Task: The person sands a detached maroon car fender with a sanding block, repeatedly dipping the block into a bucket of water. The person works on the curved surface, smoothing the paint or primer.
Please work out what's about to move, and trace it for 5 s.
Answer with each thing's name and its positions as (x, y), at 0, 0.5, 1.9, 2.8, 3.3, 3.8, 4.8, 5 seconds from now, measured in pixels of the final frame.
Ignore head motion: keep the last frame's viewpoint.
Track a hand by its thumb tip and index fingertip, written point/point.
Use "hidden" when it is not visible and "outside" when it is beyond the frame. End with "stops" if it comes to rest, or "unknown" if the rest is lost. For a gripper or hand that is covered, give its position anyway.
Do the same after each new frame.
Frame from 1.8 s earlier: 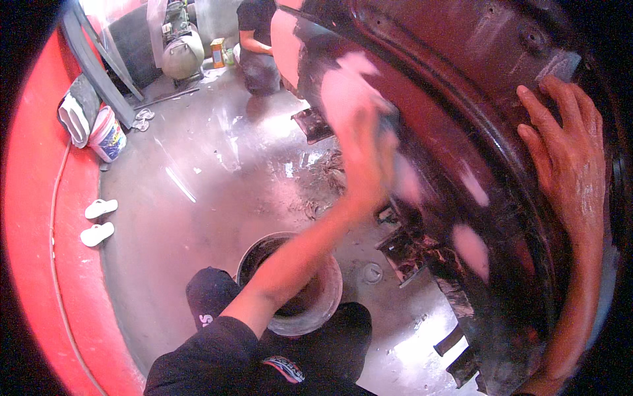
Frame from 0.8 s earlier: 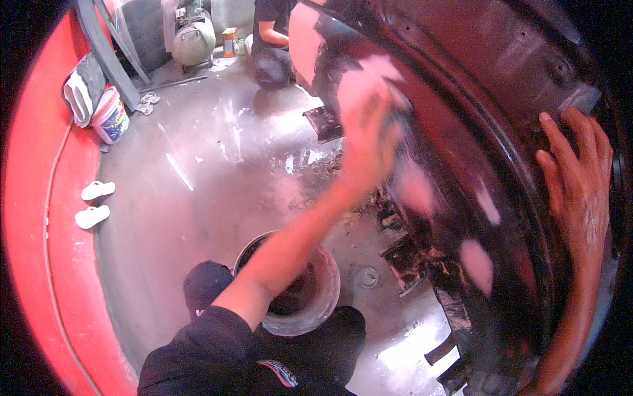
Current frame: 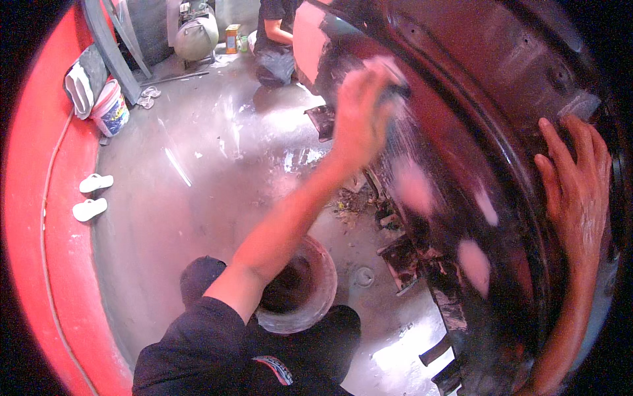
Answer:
dark sanding block: (384, 94) (336, 66) (400, 100) (337, 61) (403, 119) (393, 85) (396, 116) (373, 85)
left hand: (386, 105)/(382, 69) (343, 77)/(333, 47) (398, 104)/(399, 70) (363, 79)/(352, 51) (399, 112)/(396, 81) (397, 96)/(397, 63) (395, 125)/(387, 89) (390, 102)/(377, 66)
right hand: (559, 156)/(553, 118) (542, 150)/(535, 113) (556, 156)/(552, 120) (551, 155)/(546, 120) unknown

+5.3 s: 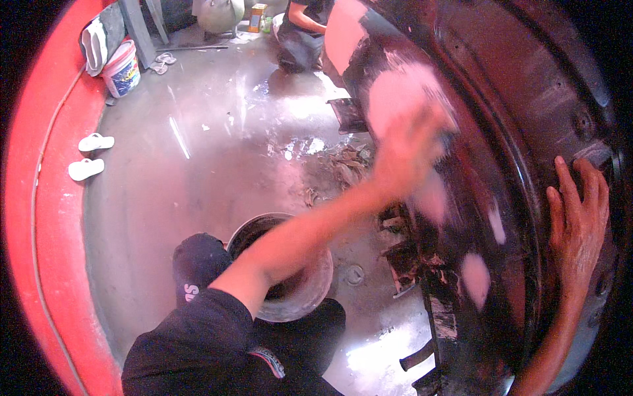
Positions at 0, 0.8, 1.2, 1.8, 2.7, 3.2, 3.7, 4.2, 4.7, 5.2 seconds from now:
dark sanding block: (430, 134) (436, 161) (415, 169) (364, 99) (354, 96) (379, 110) (426, 152) (425, 137) (389, 66) (401, 81)
left hand: (426, 126)/(428, 92) (433, 158)/(440, 126) (415, 174)/(417, 144) (381, 110)/(367, 83) (370, 102)/(350, 81) (394, 124)/(380, 96) (420, 141)/(418, 104) (426, 136)/(424, 97) (405, 86)/(400, 53) (410, 94)/(407, 63)

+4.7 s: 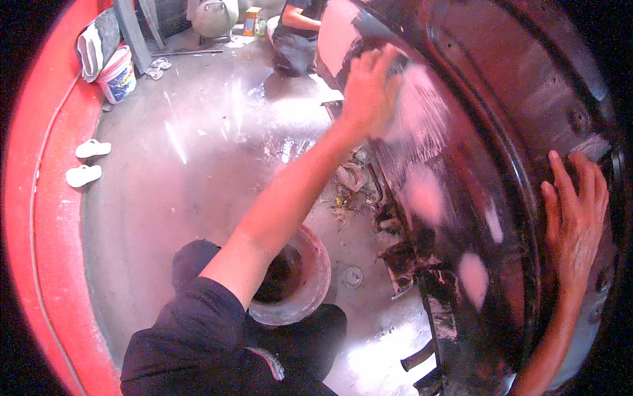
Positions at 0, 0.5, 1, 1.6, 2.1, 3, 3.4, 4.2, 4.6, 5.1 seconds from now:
dark sanding block: (387, 69) (399, 85) (422, 113) (380, 52) (299, 144) (308, 172) (318, 176) (325, 189) (317, 179) (332, 181)
left hand: (403, 89)/(397, 57) (408, 97)/(405, 67) (420, 114)/(421, 80) (386, 60)/(374, 37) (302, 139)/(295, 131) (310, 160)/(300, 150) (320, 164)/(308, 153) (325, 179)/(314, 169) (318, 167)/(307, 157) (332, 170)/(321, 157)
right hand: (563, 185)/(563, 153) (560, 185)/(560, 153) (563, 186)/(564, 156) (560, 187)/(561, 154) (407, 138)/(427, 82) (355, 219)/(361, 187) (401, 190)/(405, 143) (376, 136)/(376, 86) (372, 132)/(373, 80) (400, 254)/(421, 201)

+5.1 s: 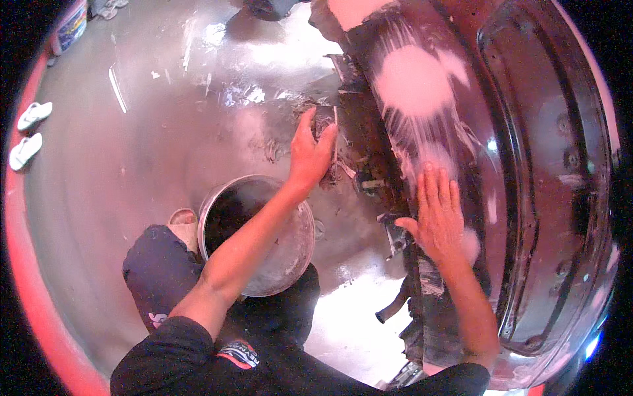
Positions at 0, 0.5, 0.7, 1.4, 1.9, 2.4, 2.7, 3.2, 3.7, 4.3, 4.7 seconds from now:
dark sanding block: (325, 139) (323, 136) (310, 139) (311, 140) (322, 155) (312, 136) (347, 117) (416, 144) (430, 111) (419, 139) (399, 122)
left hand: (330, 127)/(313, 111) (330, 134)/(308, 117) (318, 126)/(293, 112) (322, 128)/(298, 112) (329, 139)/(306, 123) (321, 122)/(299, 108) (359, 113)/(338, 90) (412, 151)/(420, 123) (429, 121)/(439, 93) (414, 136)/(426, 114) (407, 122)/(407, 92)
right hand: (396, 218)/(421, 172) (322, 184)/(342, 142) (366, 158)/(390, 112) (400, 262)/(425, 221) (373, 90)/(395, 43) (372, 185)/(376, 142) (481, 189)/(490, 154) (541, 218)/(553, 195) (541, 216)/(552, 192) (543, 211)/(553, 189) (541, 208)/(552, 187)

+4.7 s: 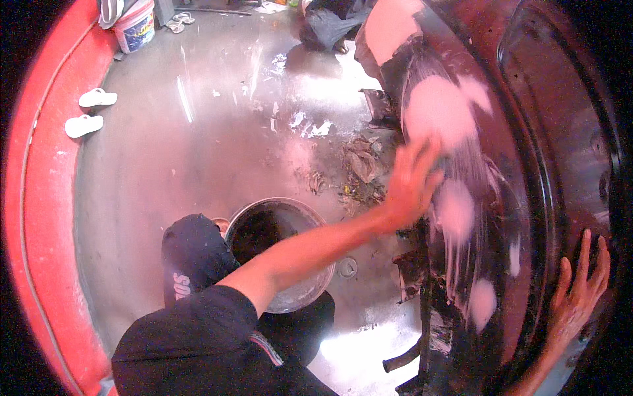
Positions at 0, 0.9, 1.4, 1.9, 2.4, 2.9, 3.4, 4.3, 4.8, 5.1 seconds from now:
dark sanding block: (425, 158) (428, 162) (455, 147) (436, 76) (436, 88) (404, 68) (413, 114) (424, 175) (437, 113) (462, 184)
left hand: (435, 159)/(433, 126) (432, 177)/(441, 148) (448, 156)/(464, 131) (444, 88)/(440, 54) (437, 114)/(444, 84) (414, 85)/(402, 56) (426, 132)/(412, 101) (424, 161)/(423, 130) (442, 128)/(443, 93) (461, 173)/(469, 141)

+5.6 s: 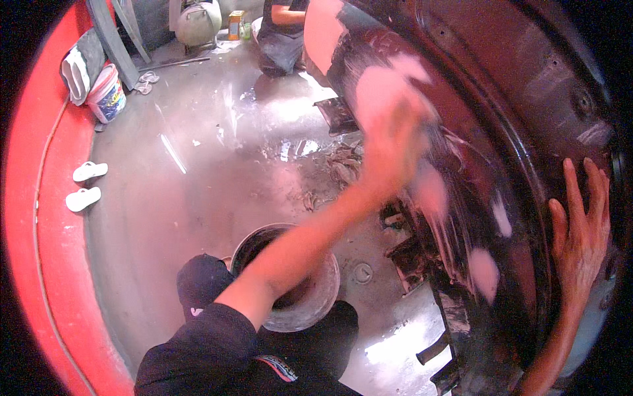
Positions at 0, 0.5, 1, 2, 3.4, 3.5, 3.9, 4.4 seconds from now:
dark sanding block: (408, 124) (375, 67) (358, 55) (380, 132) (358, 118) (349, 98) (354, 88) (284, 144)
left hand: (417, 137)/(415, 102) (387, 77)/(371, 42) (370, 70)/(353, 43) (395, 141)/(376, 112) (371, 120)/(347, 98) (364, 110)/(339, 89) (365, 89)/(344, 71) (283, 136)/(281, 132)
right hand: (571, 202)/(574, 162) (573, 197)/(574, 159) (569, 194)/(571, 154) (570, 193)/(574, 157) (573, 190)/(574, 154) (573, 192)/(574, 156) (574, 195)/(578, 160) (412, 207)/(412, 143)

